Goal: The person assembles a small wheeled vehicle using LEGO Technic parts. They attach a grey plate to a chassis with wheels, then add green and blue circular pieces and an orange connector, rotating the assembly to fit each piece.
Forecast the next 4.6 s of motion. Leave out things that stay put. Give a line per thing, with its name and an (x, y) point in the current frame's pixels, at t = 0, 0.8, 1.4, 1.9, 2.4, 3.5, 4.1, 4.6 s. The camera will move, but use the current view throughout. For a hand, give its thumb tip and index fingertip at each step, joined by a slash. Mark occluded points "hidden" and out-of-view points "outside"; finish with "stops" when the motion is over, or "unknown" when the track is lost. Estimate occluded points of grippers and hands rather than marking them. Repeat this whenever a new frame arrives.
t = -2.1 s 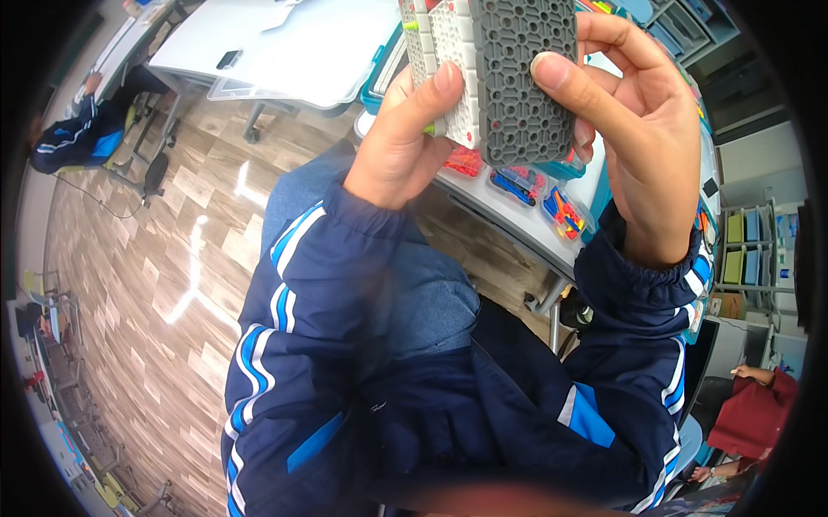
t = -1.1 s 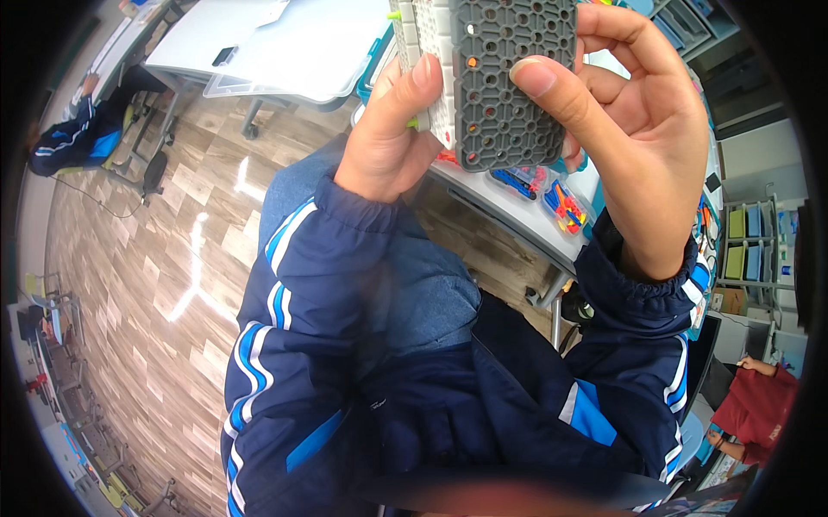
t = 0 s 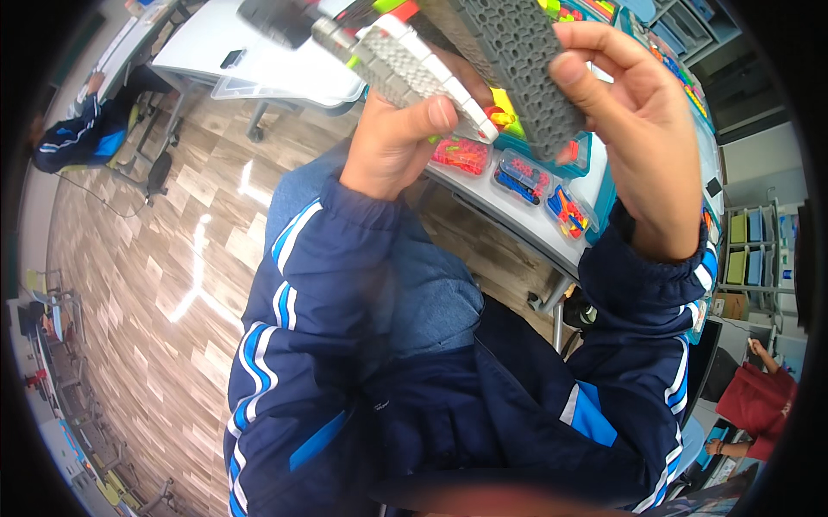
dark grey perforated plate: (517, 45) (630, 40) (548, 95) (582, 50) (528, 60) (473, 80) (467, 81) (475, 76)
wheeled toy vehicle chassis: (382, 45) (359, 50) (354, 39) (407, 55) (400, 63) (350, 69) stops
left hand: (430, 116)/(465, 59) (432, 145)/(461, 36) (398, 78)/(438, 18) (470, 140)/(506, 72) (487, 170)/(500, 100) (479, 179)/(488, 68) (453, 175)/(480, 65) (456, 179)/(473, 65)
right hand: (571, 57)/(553, 35) (678, 44)/(593, 44) (558, 134)/(595, 71) (634, 53)/(582, 17) (599, 75)/(574, 33) (557, 95)/(542, 38) (540, 106)/(544, 65) (521, 90)/(531, 50)

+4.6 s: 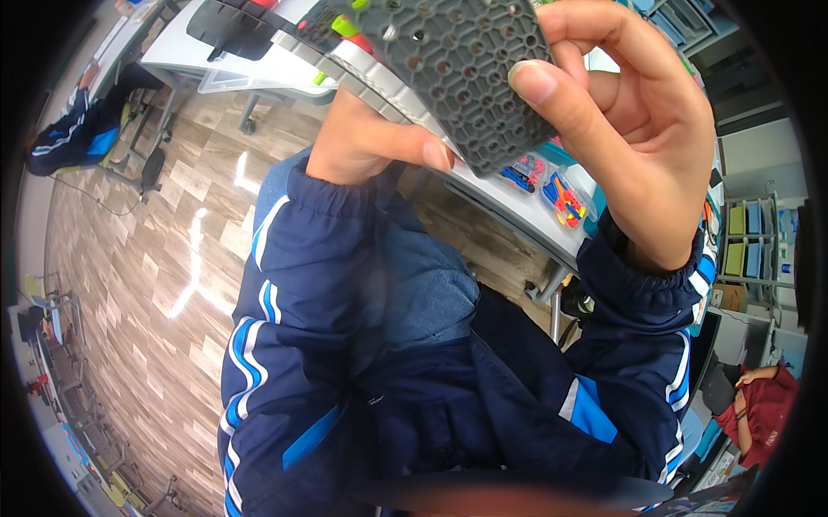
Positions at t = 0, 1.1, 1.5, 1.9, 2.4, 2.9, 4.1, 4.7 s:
dark grey perforated plate: (459, 54) (551, 4) outside outside (463, 8) (384, 90) (386, 58) (385, 54)
wheeled toy vehicle chassis: (330, 49) (333, 49) (343, 27) (344, 30) (335, 44) (317, 37) (259, 63) (253, 64)
left hand: (444, 166)/(462, 47) (479, 134)/(462, 26) (471, 117)/(450, 20) (455, 106)/(445, 23) (457, 119)/(455, 29) (387, 77)/(411, 36) (442, 139)/(426, 22) (451, 140)/(425, 19)
right hand: (510, 68)/(521, 25) (599, 56)/(556, 13) (609, 25)/outside (591, 16)/outside (564, 25)/(527, 21) (489, 102)/(489, 97) (498, 83)/(499, 92) (501, 78)/(507, 87)

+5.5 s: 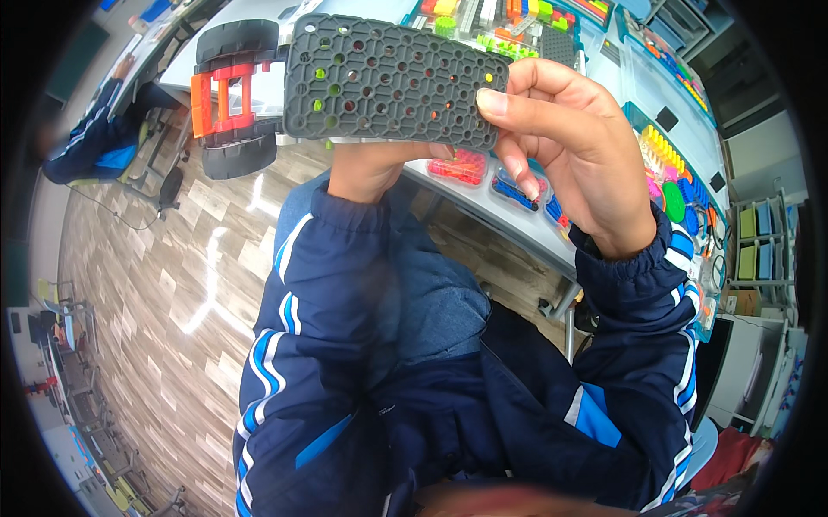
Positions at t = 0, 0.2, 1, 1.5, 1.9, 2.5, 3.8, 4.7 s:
dark grey perforated plate: (395, 83) (391, 83) (389, 72) (384, 74) (371, 73) (443, 25) (484, 29) (475, 46)
wheeled toy vehicle chassis: (272, 97) (269, 99) (263, 97) (258, 84) (243, 82) (365, 62) (470, 71) (440, 74)
left hand: (450, 158)/(419, 47) (453, 157)/(423, 50) (444, 151)/(422, 66) (441, 153)/(429, 67) (426, 145)/(421, 65) (451, 106)/(453, 45) (515, 55)/(517, 6) (500, 85)/(497, 11)
right hand: (492, 99)/(499, 111) (489, 102)/(496, 109) (487, 105)/(497, 117) (493, 94)/(482, 103) (488, 123)/(447, 121) (499, 91)/(465, 92) (545, 66)/(536, 50) (535, 87)/(519, 43)

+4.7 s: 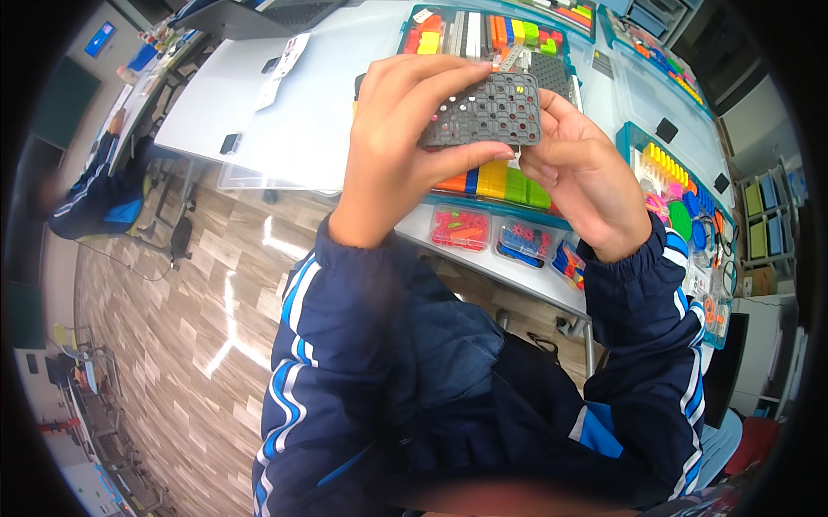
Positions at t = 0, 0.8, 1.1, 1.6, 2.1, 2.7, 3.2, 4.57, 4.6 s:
dark grey perforated plate: (466, 109) (455, 123) (452, 123) (459, 111) (467, 108) (468, 96) (454, 77) (566, 3) outside
wheeled toy vehicle chassis: (433, 146) (336, 102) (339, 101) (344, 99) (348, 111) (360, 108) (443, 120) (466, 77) (462, 73)
left hand: (496, 150)/(485, 70) (471, 158)/(477, 85) (462, 157)/(473, 82) (467, 159)/(504, 116) (481, 149)/(520, 122) (485, 141)/(515, 99) (480, 137)/(447, 11) (498, 124)/(476, 67) (487, 117)/(471, 64)
right hand: (532, 147)/(511, 93) (530, 145)/(500, 95) (529, 133)/(497, 97) (529, 137)/(513, 104) (539, 126)/(520, 102) (549, 101)/(532, 95) (545, 105)/(524, 83) (622, 75)/(557, 47) (619, 76)/(557, 49)

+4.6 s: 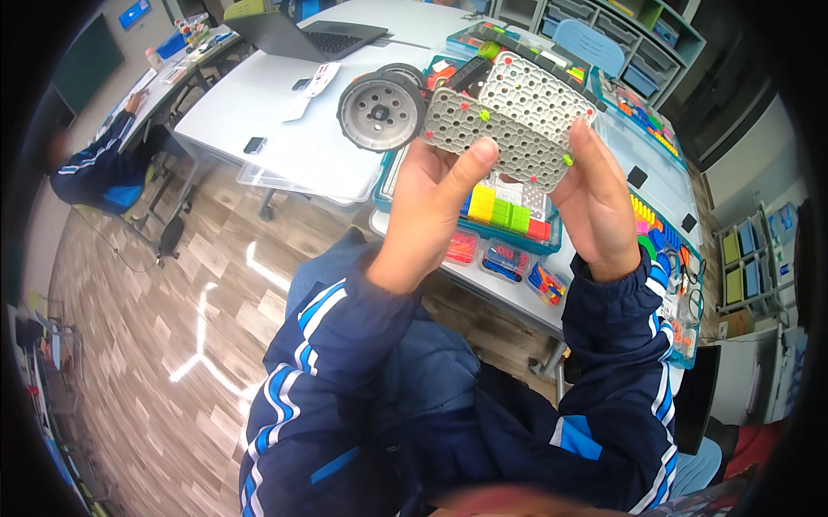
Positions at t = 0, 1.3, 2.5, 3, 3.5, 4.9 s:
dark grey perforated plate: (549, 67) (447, 46) hidden hidden hidden (350, 54)
wheeled toy vehicle chassis: (475, 114) (399, 100) (325, 114) (311, 117) (273, 124) (327, 111)
left hand: (490, 142)/(481, 109) (414, 106)/(429, 92) (383, 108)/(365, 90) (368, 114)/(356, 101) (311, 111)/(282, 97) (339, 112)/(351, 98)
right hand: (582, 120)/(542, 103) (583, 204)/(582, 157) (505, 399)/(499, 384) (497, 363)/(461, 356) (479, 360)/(449, 352) (471, 82)/(462, 85)

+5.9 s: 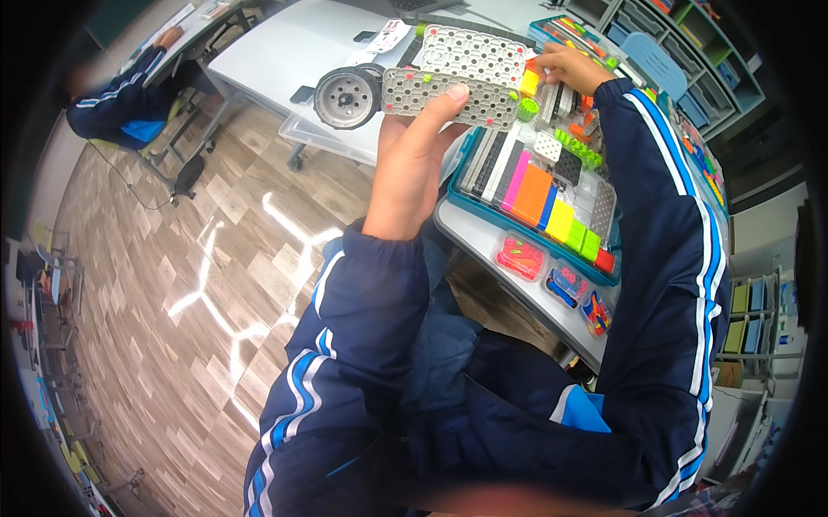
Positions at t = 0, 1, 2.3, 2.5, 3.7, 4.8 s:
dark grey perforated plate: (476, 25) (477, 27) (455, 31) (453, 30) (459, 31) (487, 21)
left hand: (452, 90)/(453, 71) (453, 89)/(451, 70) (441, 93)/(434, 73) (441, 93)/(436, 71) (444, 93)/(438, 73) (469, 90)/(473, 66)
right hand: (550, 77)/(546, 73) (548, 72)/(539, 69) (552, 61)/(554, 66) (549, 60)/(549, 63) (554, 56)/(554, 62) (633, 180)/(645, 170)

